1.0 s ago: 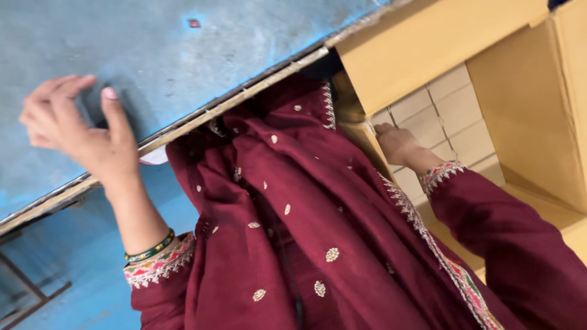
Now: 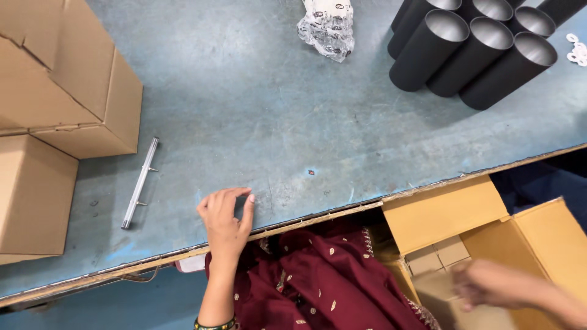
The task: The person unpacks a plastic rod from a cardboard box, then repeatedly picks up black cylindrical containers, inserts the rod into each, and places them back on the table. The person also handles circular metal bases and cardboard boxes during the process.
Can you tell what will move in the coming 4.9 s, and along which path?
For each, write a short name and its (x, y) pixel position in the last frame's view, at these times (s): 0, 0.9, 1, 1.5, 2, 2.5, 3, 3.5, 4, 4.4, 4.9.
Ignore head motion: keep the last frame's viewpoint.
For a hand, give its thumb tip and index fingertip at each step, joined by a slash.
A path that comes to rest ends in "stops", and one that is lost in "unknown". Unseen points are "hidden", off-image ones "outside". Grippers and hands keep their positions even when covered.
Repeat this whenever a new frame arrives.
small brown cardboard box: (463, 304) (373, 122) (373, 122) (373, 122) (373, 122) (373, 122) (367, 123) (329, 166) (330, 164) (332, 165) (329, 158)
left hand: (252, 198)/(247, 191) (242, 196)/(239, 192) (243, 201)/(240, 197) (225, 212)/(224, 210) (222, 210)/(218, 209) (244, 204)/(241, 202) (246, 196)/(242, 192) (311, 192)/(297, 158) (318, 180)/(305, 157) (304, 165)/(300, 150) (293, 165)/(273, 154)
right hand: (468, 305)/(471, 291) (456, 105)/(479, 93) (474, 158)/(497, 157) (414, 290)/(413, 274) (383, 289)/(385, 275) (413, 283)/(422, 271) (358, 143)/(332, 70) (323, 192)/(286, 116) (323, 195)/(288, 118) (324, 190)/(296, 121) (327, 189)/(308, 149)

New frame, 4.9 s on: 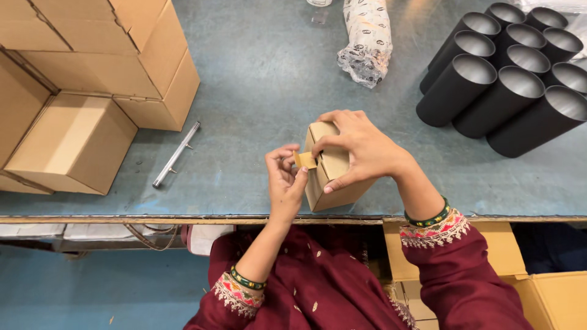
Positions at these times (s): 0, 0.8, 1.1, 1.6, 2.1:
small brown cardboard box: (338, 167) (346, 161) (342, 161) (326, 149) (323, 151)
left hand: (305, 168)/(290, 154) (331, 145)/(334, 121) (332, 120)/(335, 108) (276, 119)/(283, 123) (328, 121)/(336, 118)
right hand: (328, 192)/(317, 152) (408, 142)/(426, 122) (336, 187)/(335, 157) (359, 180)/(366, 164) (328, 159)/(322, 154)

